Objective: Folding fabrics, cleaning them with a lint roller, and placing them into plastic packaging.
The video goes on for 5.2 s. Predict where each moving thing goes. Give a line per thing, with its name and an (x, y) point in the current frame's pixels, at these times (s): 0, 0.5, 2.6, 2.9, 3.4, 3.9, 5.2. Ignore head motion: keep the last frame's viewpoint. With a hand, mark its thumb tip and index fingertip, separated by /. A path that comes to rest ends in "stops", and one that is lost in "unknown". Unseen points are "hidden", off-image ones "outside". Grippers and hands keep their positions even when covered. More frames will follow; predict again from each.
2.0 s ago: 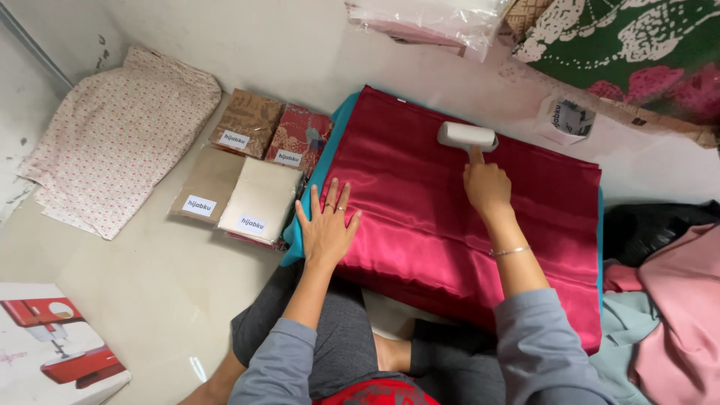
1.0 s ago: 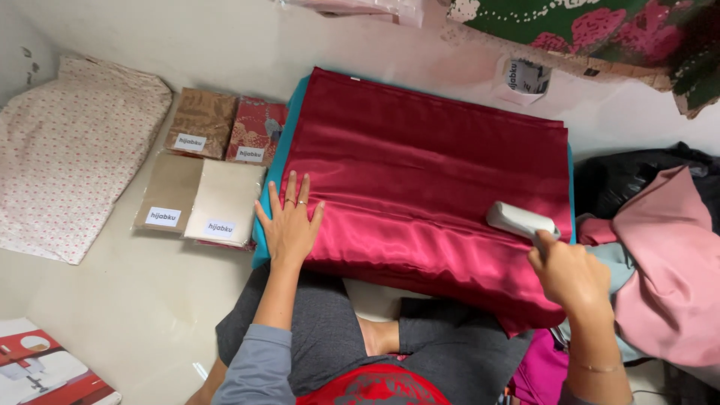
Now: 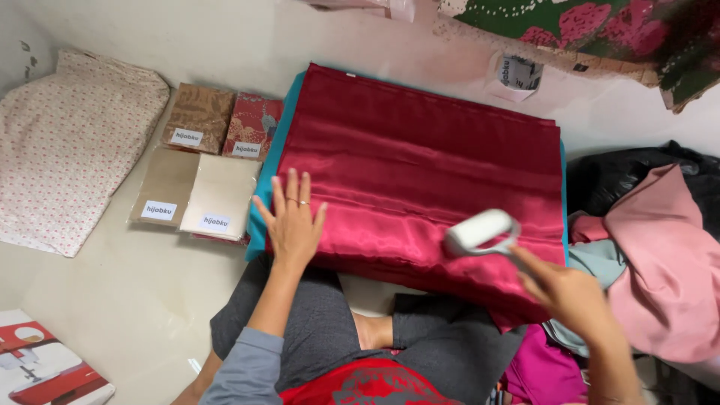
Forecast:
red satin fabric: (422, 186) (422, 186) (422, 186) (428, 198) (427, 201) (432, 206) (440, 208)
white lint roller: (485, 235) (402, 208) outside hidden hidden hidden hidden
left hand: (325, 206)/(306, 174) (342, 219)/(331, 189) (319, 150)/(301, 130) (314, 131)/(294, 114) (315, 105)/(311, 100) (325, 100)/(318, 92) (298, 122)/(291, 115)
right hand: (521, 280)/(514, 246) (425, 244)/(418, 218) outside (634, 186)/(636, 173) (545, 154)/(558, 152) (564, 141)/(573, 143) (613, 174)/(630, 174)

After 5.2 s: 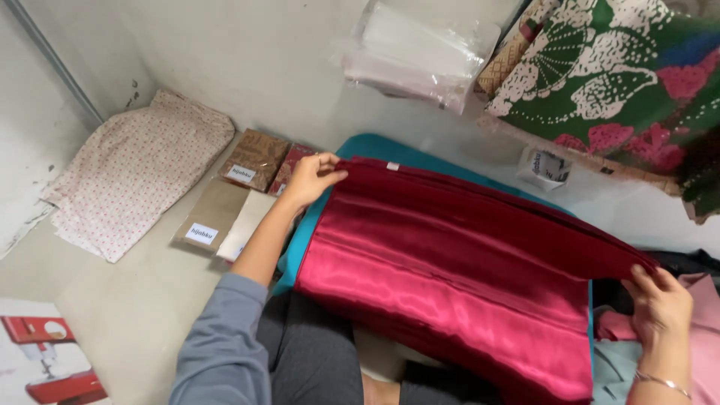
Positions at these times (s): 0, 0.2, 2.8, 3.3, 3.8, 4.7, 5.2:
red satin fabric: (461, 270) (454, 297) (502, 301) (506, 263) (448, 304) (435, 306) (433, 303)
left hand: (347, 173)/(342, 167) (316, 245)/(323, 242) (308, 150)/(307, 145) (351, 47)/(346, 51) (304, 263)/(300, 263) (330, 223)/(327, 187) (337, 220)/(346, 208)
right hand: (632, 266)/(649, 269) (639, 344)/(638, 330) unknown

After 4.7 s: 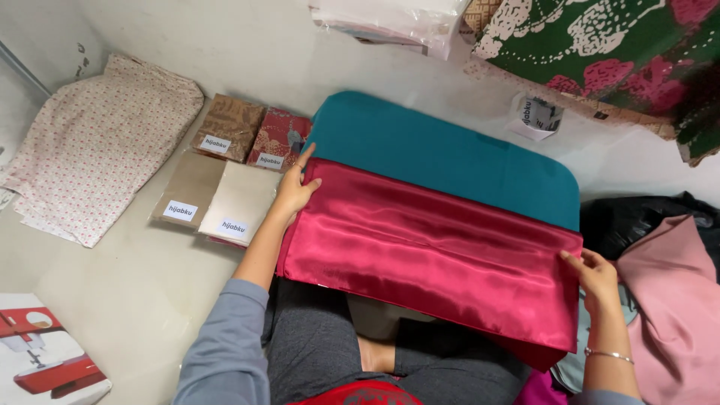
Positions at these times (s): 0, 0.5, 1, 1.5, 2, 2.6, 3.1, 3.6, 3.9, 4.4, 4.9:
red satin fabric: (430, 256) (429, 253) (424, 250) (434, 252) (454, 259) (454, 243) (450, 223) (443, 221) (443, 230) (437, 221) (437, 221)
left hand: (319, 180)/(313, 142) (326, 177)/(335, 164) (326, 177)/(336, 166) (319, 168)/(327, 155) (308, 163)/(315, 163) (313, 106)/(317, 116) (340, 98)/(336, 108) (385, 216)/(390, 190) (352, 190)/(360, 185) (409, 180)/(405, 165) (399, 161)/(390, 136)
right hand: (563, 251)/(571, 247) (552, 258)/(567, 261) (544, 272)/(551, 273) (586, 233)/(590, 228) (654, 255)/(663, 254) (672, 220)/(667, 228) (595, 169)/(592, 185) (569, 211)/(571, 221) (566, 239)/(570, 253) (436, 199)/(436, 190) (494, 184)/(508, 162)

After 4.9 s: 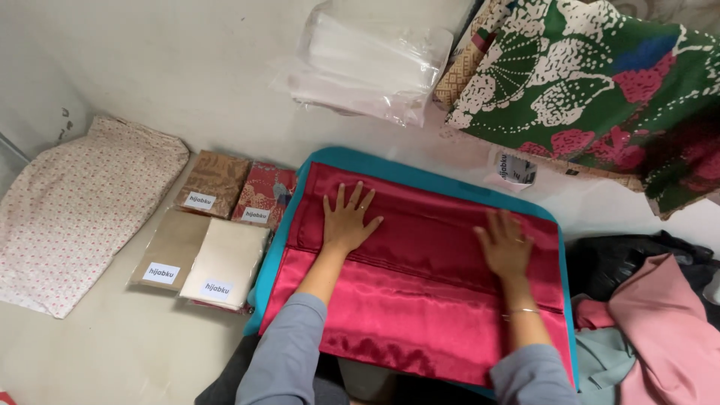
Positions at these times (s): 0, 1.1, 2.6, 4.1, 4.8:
white lint roller: hidden (553, 266) outside (706, 268) (706, 268)
left hand: (382, 216)/(372, 191) (347, 223)/(335, 202) (361, 278)/(374, 248) (303, 172)/(319, 168) (290, 231)/(302, 226)
right hand: (478, 231)/(489, 208) (564, 288)/(601, 264) outside (596, 234)/(590, 215) (558, 279)/(551, 264)

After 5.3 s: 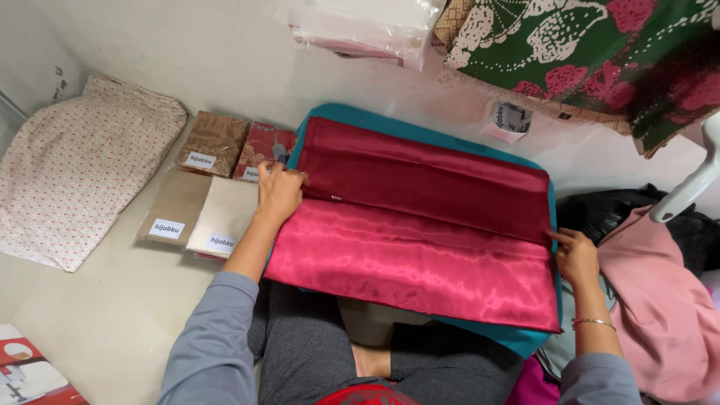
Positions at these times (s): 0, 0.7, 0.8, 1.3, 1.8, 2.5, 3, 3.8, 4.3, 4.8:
white lint roller: (700, 174) (704, 217) (653, 169) (373, 141) (383, 169) (441, 191) (491, 178) (545, 176) (540, 279) (313, 223)
left hand: (292, 188)/(306, 184) (354, 191)/(344, 164) (355, 191)/(345, 164) (358, 192)/(347, 165) (356, 190)/(348, 164) (355, 190)/(345, 164) (352, 193)/(342, 165) (351, 196)/(341, 168) (343, 208)/(334, 175) (297, 228)/(282, 194)
right hand: (565, 247)/(547, 228) (705, 204)/(708, 207) (617, 226)/(661, 211) (385, 171)/(391, 150) (399, 206)/(405, 184) (443, 227)/(446, 205) (476, 204)/(479, 196) (523, 201)/(534, 188) (552, 322)/(553, 291) (350, 247)/(336, 223)

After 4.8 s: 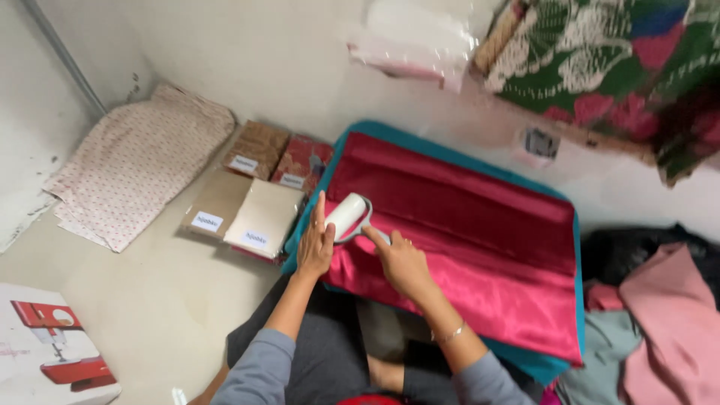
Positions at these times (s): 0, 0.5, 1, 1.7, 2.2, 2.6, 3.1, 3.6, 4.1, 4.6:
white lint roller: (350, 218) (465, 308) (470, 283) (520, 270) (534, 320) (466, 196) (479, 225) (541, 240) (569, 214) outside
left hand: (331, 225)/(320, 194) (363, 237)/(354, 209) (405, 245)/(399, 215) (400, 248)/(401, 222) stops
right hand: (377, 250)/(366, 226) (500, 360)/(493, 323) (485, 325)/(486, 295) (531, 309)/(533, 288) (543, 366)/(549, 336) (462, 224)/(469, 208) (477, 258)/(486, 241) (534, 271)/(543, 256) (563, 236)/(571, 224) outside

